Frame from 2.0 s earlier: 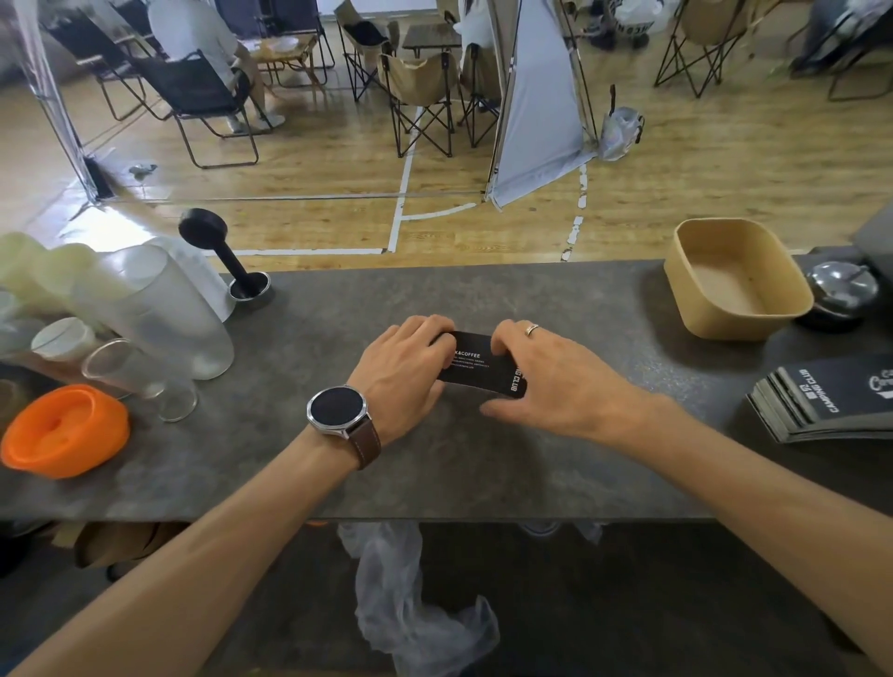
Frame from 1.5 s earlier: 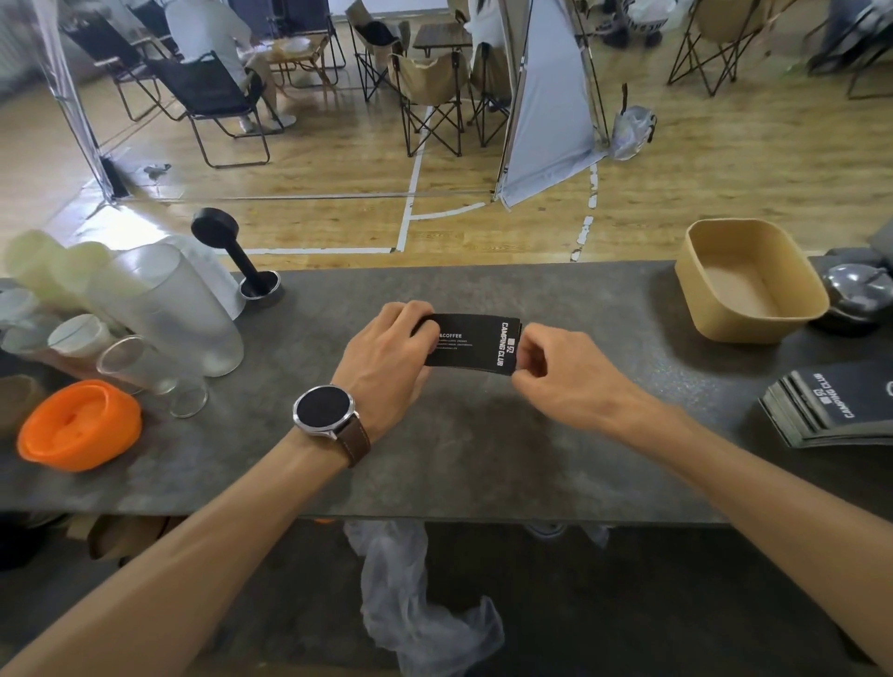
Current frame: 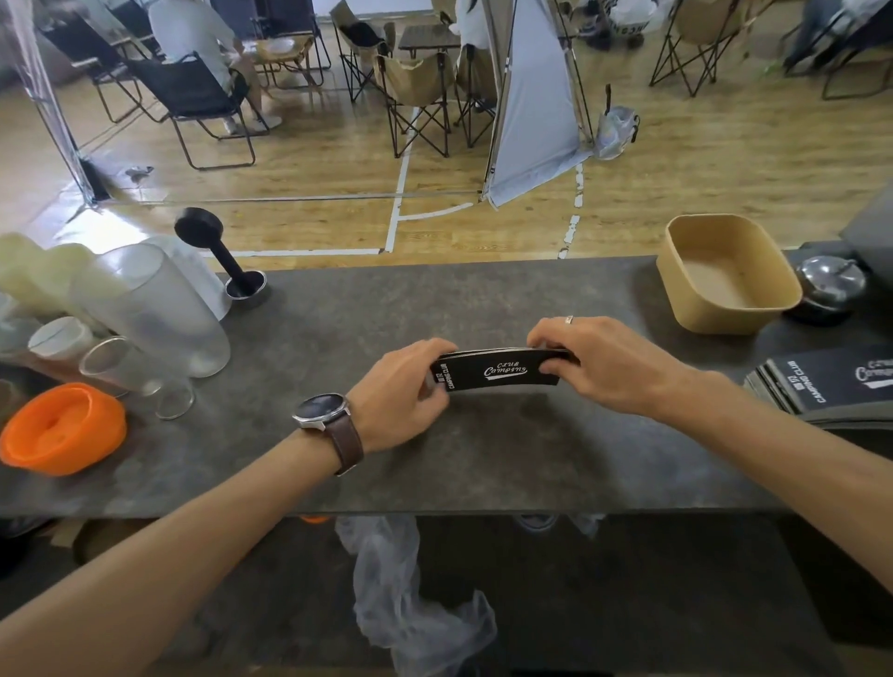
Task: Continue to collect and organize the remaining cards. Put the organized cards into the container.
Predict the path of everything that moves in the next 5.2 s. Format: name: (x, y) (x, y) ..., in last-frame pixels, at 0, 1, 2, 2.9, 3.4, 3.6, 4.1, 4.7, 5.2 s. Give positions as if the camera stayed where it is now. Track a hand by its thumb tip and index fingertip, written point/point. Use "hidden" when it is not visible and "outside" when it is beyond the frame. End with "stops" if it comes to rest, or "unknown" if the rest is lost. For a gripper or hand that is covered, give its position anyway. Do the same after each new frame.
stack of black cards: (502, 368) (871, 328) (874, 378) (868, 376) (864, 377) (859, 376) (861, 378) (874, 373) (874, 373)
tan paper container: (727, 274) (727, 274) (727, 274) (733, 269) (620, 320) (559, 348) (587, 326) (581, 323) (581, 323)
left hand: (443, 380)/(458, 354) (804, 375)/(794, 301) (838, 409)/(808, 367) (802, 306)/(773, 303) (572, 347)/(602, 345) (500, 353)/(547, 360) (629, 363)/(602, 368) (807, 406)/(768, 359) (871, 384)/(826, 363)
right hand: (545, 361)/(538, 350) outside outside outside (888, 418)/outside (888, 420)/outside (888, 421)/outside outside outside

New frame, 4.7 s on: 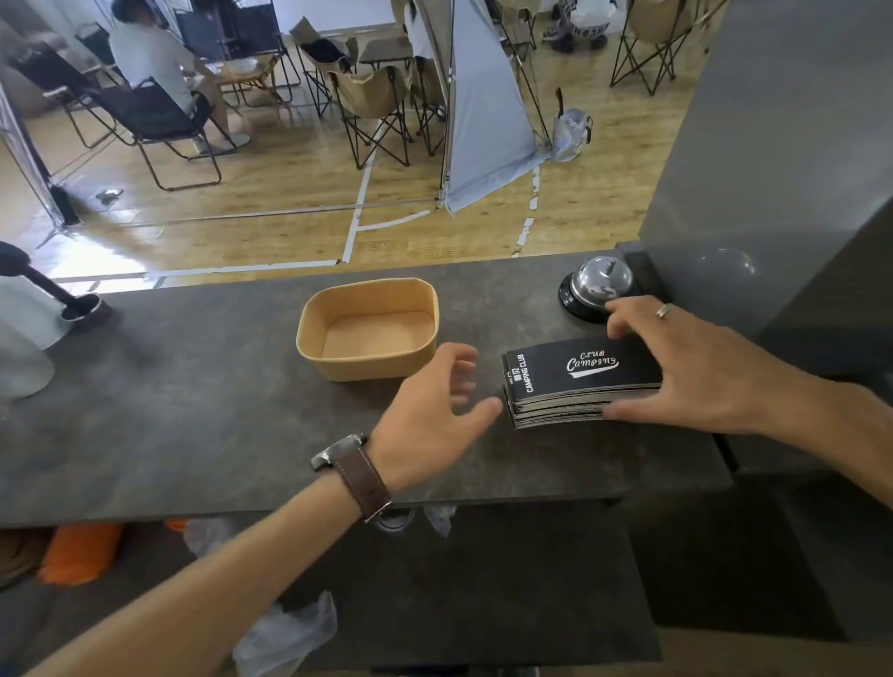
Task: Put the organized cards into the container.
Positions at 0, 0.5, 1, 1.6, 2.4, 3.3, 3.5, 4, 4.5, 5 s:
stack of black cards: (580, 368) (580, 368) (586, 370) (583, 366) (582, 343) (542, 313) (532, 313) (347, 280) (348, 328) (353, 339)
left hand: (500, 401)/(483, 358) (543, 378)/(517, 360) (547, 403)/(533, 373) (538, 395)/(522, 360) (520, 354)/(533, 324) (520, 337)/(512, 294) (508, 333)/(503, 299) (333, 302)/(326, 263) (332, 334)/(328, 316) (345, 363)/(330, 328)
right hand: (603, 414)/(609, 339) (622, 385)/(638, 337) (613, 408)/(635, 363) (615, 405)/(630, 355) (611, 380)/(613, 322) (548, 342)/(557, 299) (544, 338)/(551, 300) (367, 299)/(381, 263) (363, 334)/(380, 313) (365, 365)/(383, 322)

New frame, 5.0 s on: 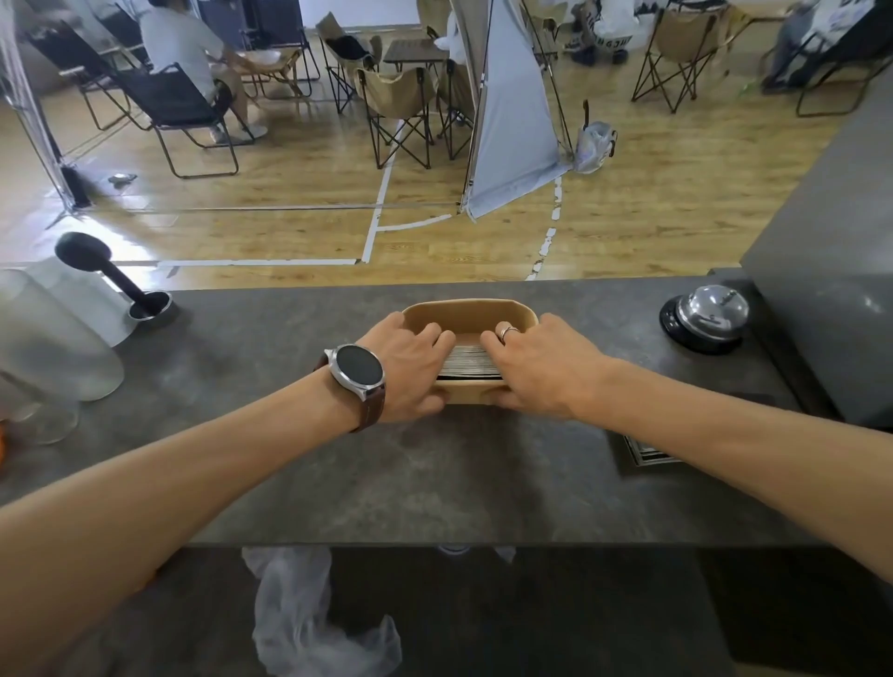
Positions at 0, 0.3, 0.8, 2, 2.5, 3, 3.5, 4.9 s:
stack of black cards: (653, 452) (653, 452) (653, 452) (676, 425) (671, 403) (661, 380) (662, 389) (453, 298)
left hand: (453, 386)/(436, 347) (455, 388)/(435, 344) (454, 398)/(435, 334) (662, 449)/(659, 406) (651, 407)/(665, 371) (650, 391)/(653, 355) (636, 404)/(643, 365) (456, 389)/(450, 346)
right hand: (475, 389)/(492, 344) (473, 393)/(490, 342) (542, 375)/(554, 316) (738, 473)/(755, 424) (743, 437)/(742, 397) (700, 406)/(711, 363) (684, 419)/(701, 375) (466, 317)/(480, 291)

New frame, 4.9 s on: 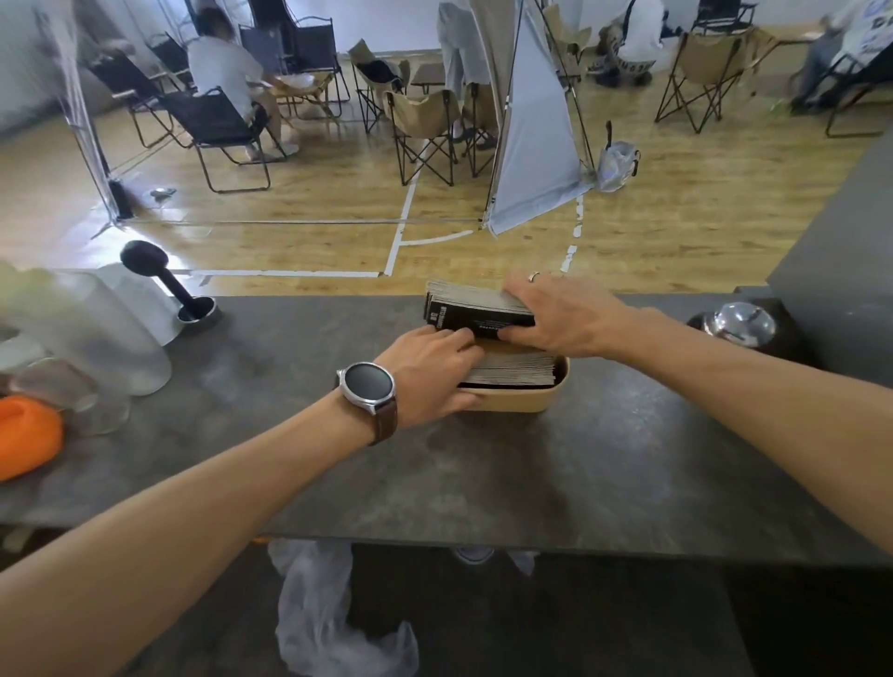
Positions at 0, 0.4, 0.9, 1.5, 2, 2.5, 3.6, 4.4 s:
stack of black cards: (481, 309) (483, 314) (490, 325) (499, 333) (500, 333) (501, 329) (498, 337) (498, 337)
left hand: (484, 395)/(479, 354) (493, 394)/(481, 355) (496, 364)/(475, 352) (484, 358)/(472, 304) (492, 360)/(480, 303) (492, 339)/(485, 320) (497, 357)/(489, 305) (493, 407)/(472, 305)
right hand: (495, 327)/(509, 302) (499, 332)/(505, 304) (509, 341)/(513, 317) (507, 343)/(515, 315) (508, 345)/(518, 290) (512, 339)/(515, 307) (502, 356)/(509, 310) (507, 409)/(516, 305)

